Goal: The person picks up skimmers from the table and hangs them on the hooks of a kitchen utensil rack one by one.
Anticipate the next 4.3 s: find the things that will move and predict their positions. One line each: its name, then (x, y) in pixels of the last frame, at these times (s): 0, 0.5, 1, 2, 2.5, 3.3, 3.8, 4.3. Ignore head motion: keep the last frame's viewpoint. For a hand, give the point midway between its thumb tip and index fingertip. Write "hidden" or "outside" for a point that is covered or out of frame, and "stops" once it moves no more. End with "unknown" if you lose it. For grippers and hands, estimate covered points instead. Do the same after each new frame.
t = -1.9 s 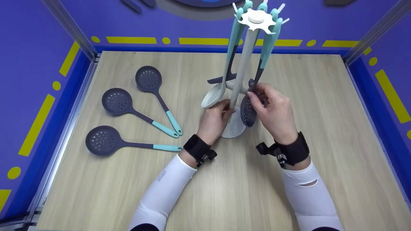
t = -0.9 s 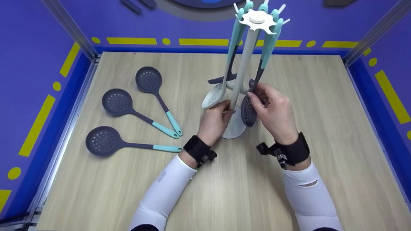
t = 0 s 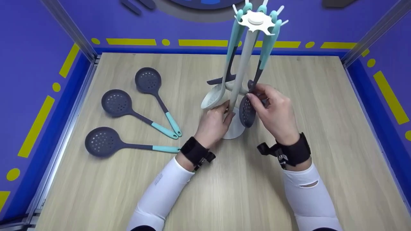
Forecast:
gray skimmer with teal handle: (130, 146) (130, 146) (130, 146) (131, 146) (131, 146) (143, 141) (170, 133) (198, 120)
left hand: (234, 111) (233, 113) (229, 125) (165, 146) (159, 150) (167, 138) (186, 128) (209, 117)
right hand: (252, 95) (253, 94) (254, 93) (262, 88) (268, 86) (267, 87) (267, 87) (263, 90)

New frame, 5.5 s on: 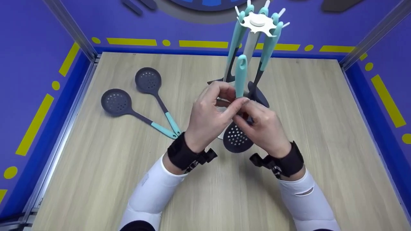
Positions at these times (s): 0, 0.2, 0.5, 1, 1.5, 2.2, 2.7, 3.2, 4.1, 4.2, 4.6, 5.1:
gray skimmer with teal handle: (240, 105) (242, 103) (254, 96) (262, 89) (259, 89) (254, 89) stops
left hand: (243, 99) (241, 101) (232, 104) (222, 110) (222, 110) (222, 111) (222, 111) (223, 111) (206, 108) (202, 109) (176, 114) (159, 120)
right hand: (237, 114) (240, 114) (247, 109) (255, 105) (253, 105) (247, 104) (246, 106) (246, 105) (252, 99) (253, 99) (260, 95) (259, 94)

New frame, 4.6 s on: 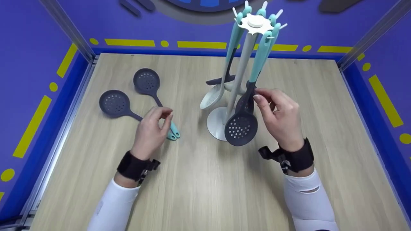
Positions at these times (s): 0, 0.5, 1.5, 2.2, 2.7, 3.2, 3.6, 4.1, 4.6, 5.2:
gray skimmer with teal handle: (137, 117) (136, 117) (136, 119) (144, 119) (161, 118) (183, 110) (202, 95) (217, 87) (223, 86) (225, 85)
left hand: (175, 116) (158, 121) (150, 125) (157, 121) (170, 115) (190, 107) (206, 97) (221, 88) (227, 86) (230, 86)

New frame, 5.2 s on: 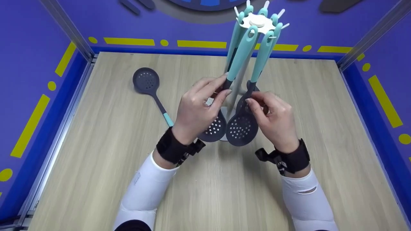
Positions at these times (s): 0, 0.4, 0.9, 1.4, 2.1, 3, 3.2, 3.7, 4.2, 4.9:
gray skimmer with teal handle: (227, 85) (228, 86) (229, 86) (231, 85) (234, 84) stops
left hand: (230, 86) (231, 87) (233, 87) (234, 87) (237, 88) (237, 89) (237, 89) (237, 90) (236, 91) (219, 91)

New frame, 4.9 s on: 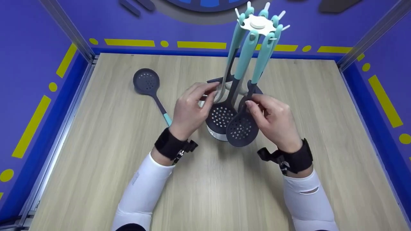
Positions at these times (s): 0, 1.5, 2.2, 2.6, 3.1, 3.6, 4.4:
gray skimmer with teal handle: (158, 103) (158, 103) (157, 103) (157, 102) (159, 103) (193, 94) (215, 78)
left hand: (218, 91) (167, 114) (167, 112) (165, 109) (172, 100) (197, 93) (219, 80)
right hand: (251, 105) (270, 96) (281, 97) (282, 103) (285, 107) unknown

